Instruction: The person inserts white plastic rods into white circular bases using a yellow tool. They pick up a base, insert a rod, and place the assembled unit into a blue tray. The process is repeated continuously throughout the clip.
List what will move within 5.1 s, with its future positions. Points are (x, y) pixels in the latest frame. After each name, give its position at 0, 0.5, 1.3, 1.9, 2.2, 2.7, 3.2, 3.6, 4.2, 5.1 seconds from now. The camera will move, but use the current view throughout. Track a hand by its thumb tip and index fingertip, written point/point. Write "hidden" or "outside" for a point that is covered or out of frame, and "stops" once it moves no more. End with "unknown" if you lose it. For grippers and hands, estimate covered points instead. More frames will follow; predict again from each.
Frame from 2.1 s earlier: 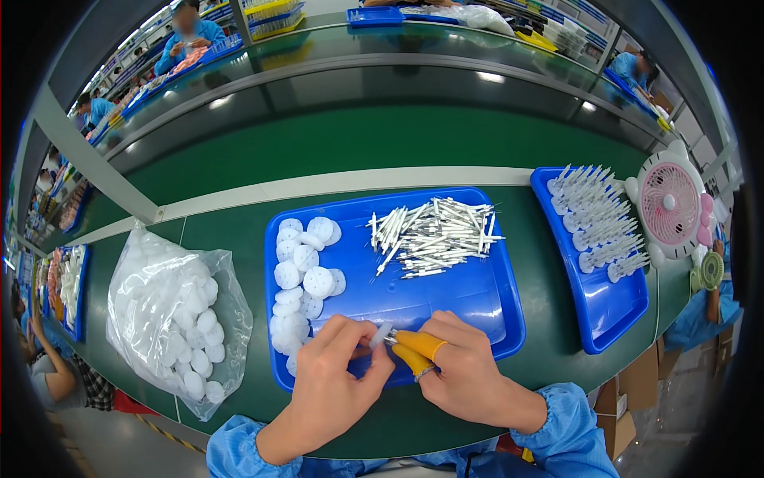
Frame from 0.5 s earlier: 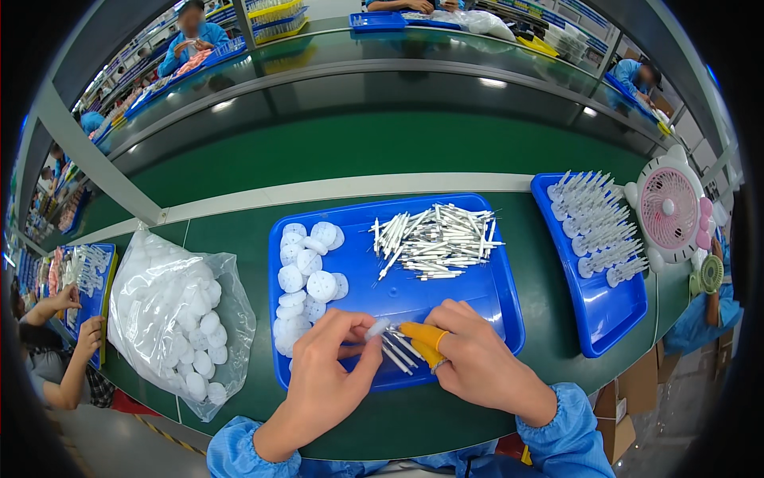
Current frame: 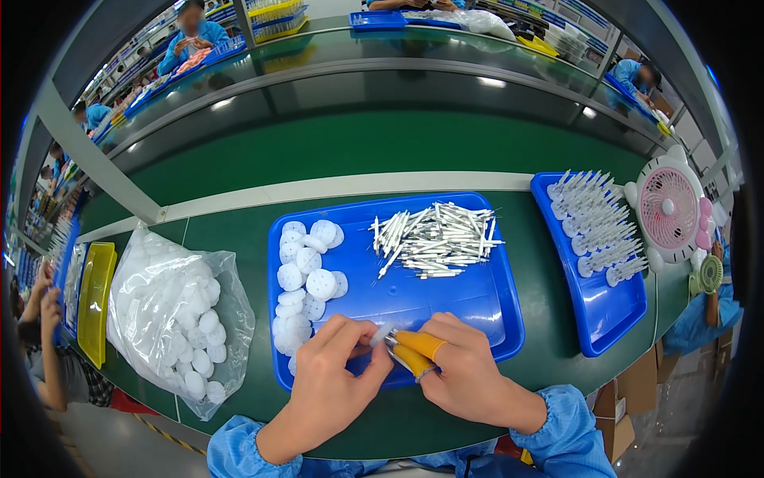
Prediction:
white round plastic base: (381, 335) (386, 327) (389, 333) (389, 334) (396, 340) (396, 342) (400, 344) (397, 341) (398, 339) (431, 356)
left hand: (381, 347)/(374, 334) (387, 345)/(374, 319) (387, 356)/(378, 311) (388, 360)/(379, 311) (395, 364)/(386, 315) (401, 363)/(389, 316) (404, 364)/(393, 315) (402, 364)/(388, 311) (401, 365)/(388, 310) (399, 380)/(388, 320)
right hand: (421, 371)/(402, 344) (424, 363)/(403, 332) (439, 374)/(412, 342) (439, 378)/(413, 343) (439, 366)/(416, 333) (434, 375)/(409, 345) (439, 369)/(413, 341) (437, 383)/(406, 356) (434, 384)/(413, 362) (461, 371)/(458, 340)

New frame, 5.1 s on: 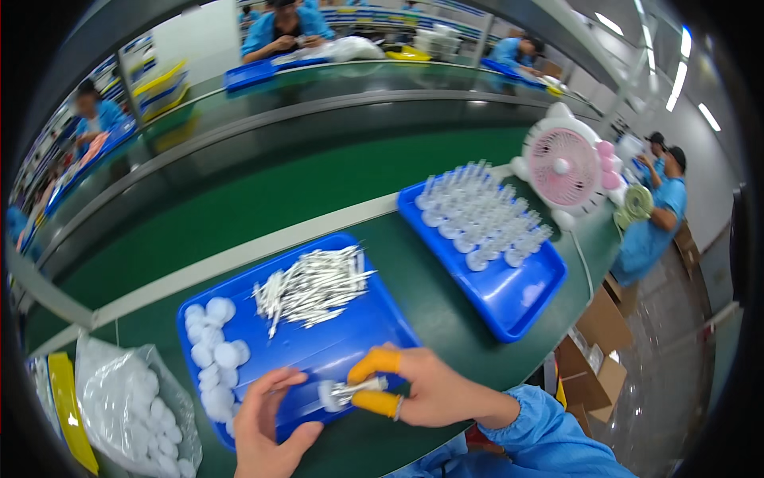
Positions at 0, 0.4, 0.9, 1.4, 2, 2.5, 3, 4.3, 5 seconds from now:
white round plastic base: (331, 396) (512, 271) (501, 270) stops
white round plastic base: (227, 355) (227, 355) (221, 349) (216, 344) (275, 377) (294, 381) (297, 383) (287, 381) (294, 385)
thin white rod: hidden hidden hidden hidden (345, 357) (312, 386) (311, 384) (316, 403) hidden
left hand: (317, 422)/(288, 373) (302, 407)/(289, 376) (243, 359)/(235, 336) (254, 368)/(234, 346) (272, 377)/(273, 373) (295, 387)/(290, 374) (300, 393)/(292, 388) (286, 389)/(282, 378) (298, 394)/(289, 386)
right hand: (370, 400)/(357, 374) (522, 269)/(520, 259) (406, 329)/(404, 311) (351, 339)/(341, 333) (376, 361)/(360, 350) (344, 398)/(309, 382) (349, 405)/(323, 382) (351, 400)/(309, 388) (339, 404)/(310, 385)

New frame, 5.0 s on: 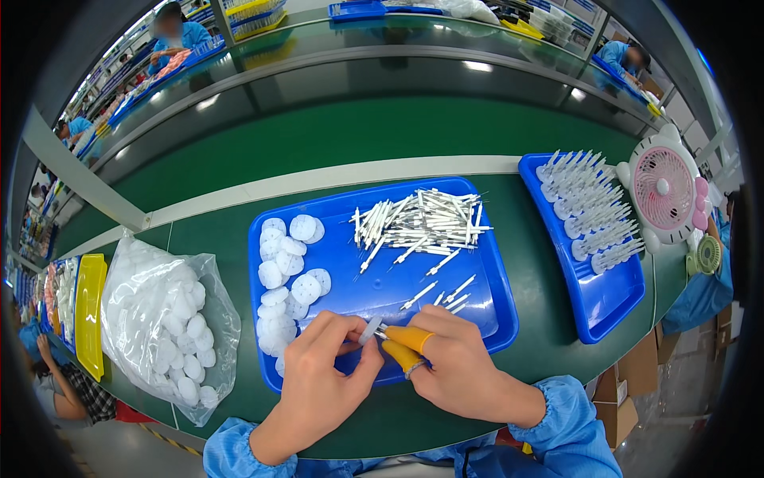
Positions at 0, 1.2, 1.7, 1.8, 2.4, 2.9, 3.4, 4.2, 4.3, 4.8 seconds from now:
thin white rod: (382, 336) (399, 364) (394, 358) (394, 357) (389, 350) (399, 369) hidden hidden hidden hidden
thin white rod: (456, 302) (456, 302) (456, 302) (456, 302) (447, 309) (394, 348) (389, 338) hidden hidden hidden
left hand: (370, 342)/(364, 331) (375, 343)/(372, 328) (378, 345)/(367, 335) (377, 348)/(368, 337) (361, 334)/(359, 320) (372, 346)/(370, 335) (377, 347)/(367, 335) (384, 349)/(370, 310) (385, 353)/(367, 310) (385, 357)/(367, 310)
right hand: (412, 363)/(388, 335) (430, 361)/(396, 340) (415, 369)/(394, 342) (415, 367)/(393, 341) (474, 329)/(459, 313) (430, 375)/(399, 346) (423, 362)/(394, 335) (426, 364)/(401, 329) (428, 366)/(400, 332) (430, 378)/(399, 344)

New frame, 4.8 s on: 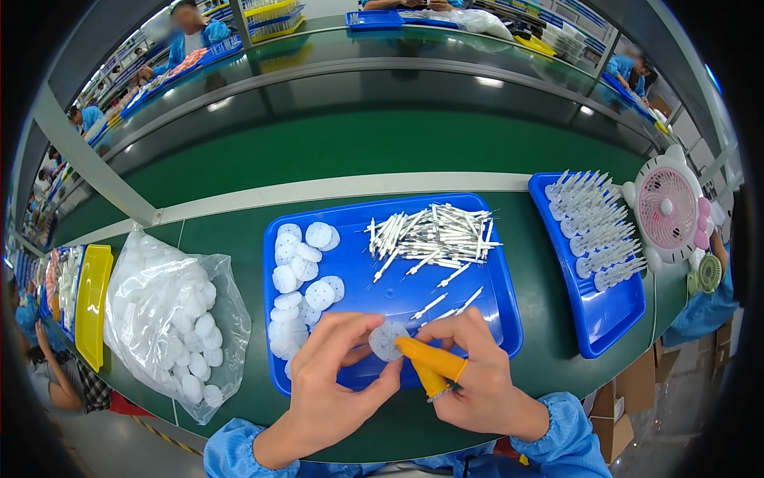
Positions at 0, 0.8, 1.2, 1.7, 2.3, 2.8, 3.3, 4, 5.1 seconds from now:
white round plastic base: (388, 341) (400, 348) (398, 348) (402, 352) (400, 349) (403, 347) (516, 333) (592, 287) (592, 287)
white round plastic base: (320, 295) (320, 295) (320, 295) (320, 295) (320, 295) (320, 295) (317, 298) (323, 310) (383, 338)
thin white rod: hidden hidden hidden hidden (442, 319) (442, 319) (442, 319) (442, 319) (400, 351)
left hand: (395, 364)/(380, 318) (403, 370)/(391, 322) (401, 368)/(388, 320) (405, 374)/(397, 325) (404, 373)/(392, 322) (409, 373)/(395, 321) (322, 308)/(314, 273) (332, 319)/(320, 294) (377, 347)/(378, 331)
right hand: (436, 385)/(409, 351) (442, 378)/(420, 352) (442, 380)/(424, 356) (437, 379)/(417, 358) (438, 386)/(410, 363) (442, 372)/(424, 350) (518, 341)/(525, 324) (589, 288)/(595, 276) (424, 371)/(404, 345)

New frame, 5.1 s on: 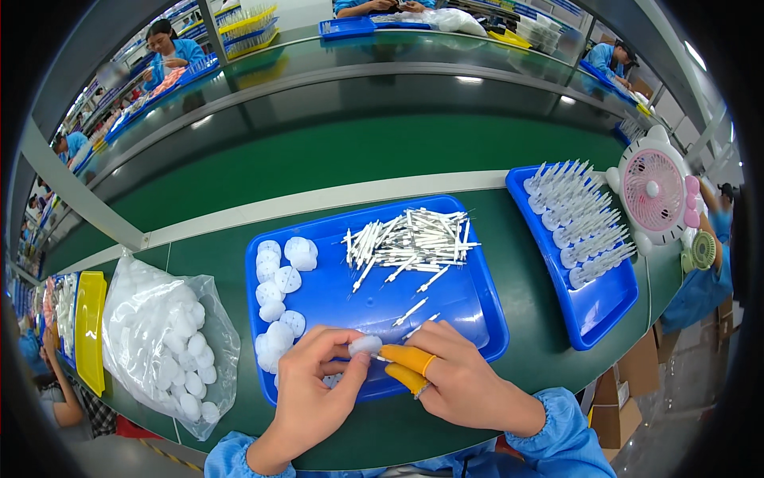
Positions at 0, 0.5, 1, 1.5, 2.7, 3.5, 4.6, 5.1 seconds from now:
thin white rod: (382, 358) (380, 355) (382, 360) (395, 379) (384, 362) (391, 369) (374, 377) (379, 385)
thin white rod: (431, 320) (431, 320) (411, 339) (388, 359) (387, 359) (395, 362) (383, 370) (389, 380)
thin white rod: (412, 311) (412, 311) (412, 311) (412, 311) (401, 320) (388, 349) (388, 367) hidden
thin white rod: (433, 278) (433, 278) (433, 278) (433, 278) (433, 278) (433, 278) (426, 293) (384, 358)
right hand: (410, 376)/(386, 352) (405, 379)/(384, 355) (416, 367)/(398, 344) (418, 380)/(389, 350) (422, 346)/(409, 332) (425, 368)/(393, 347) (445, 301)/(436, 293) (422, 380)/(394, 356)

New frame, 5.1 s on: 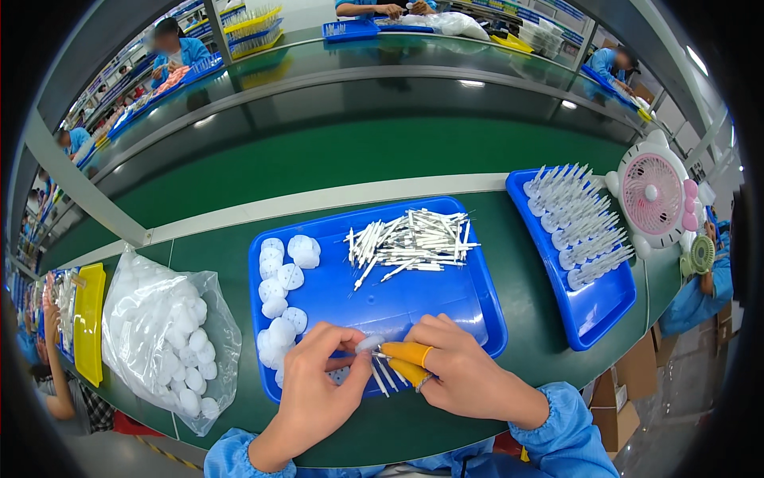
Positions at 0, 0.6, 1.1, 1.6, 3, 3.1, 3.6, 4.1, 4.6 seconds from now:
white round plastic base: (370, 344) (368, 344) (371, 341) (367, 348) (374, 349) (374, 350) (382, 357) stops
left hand: (366, 354)/(363, 345) (371, 356)/(362, 348) (373, 354)/(357, 331) (369, 366)/(366, 325) (386, 367)/(368, 321) (385, 368)/(368, 323) (390, 376)/(376, 326) stops

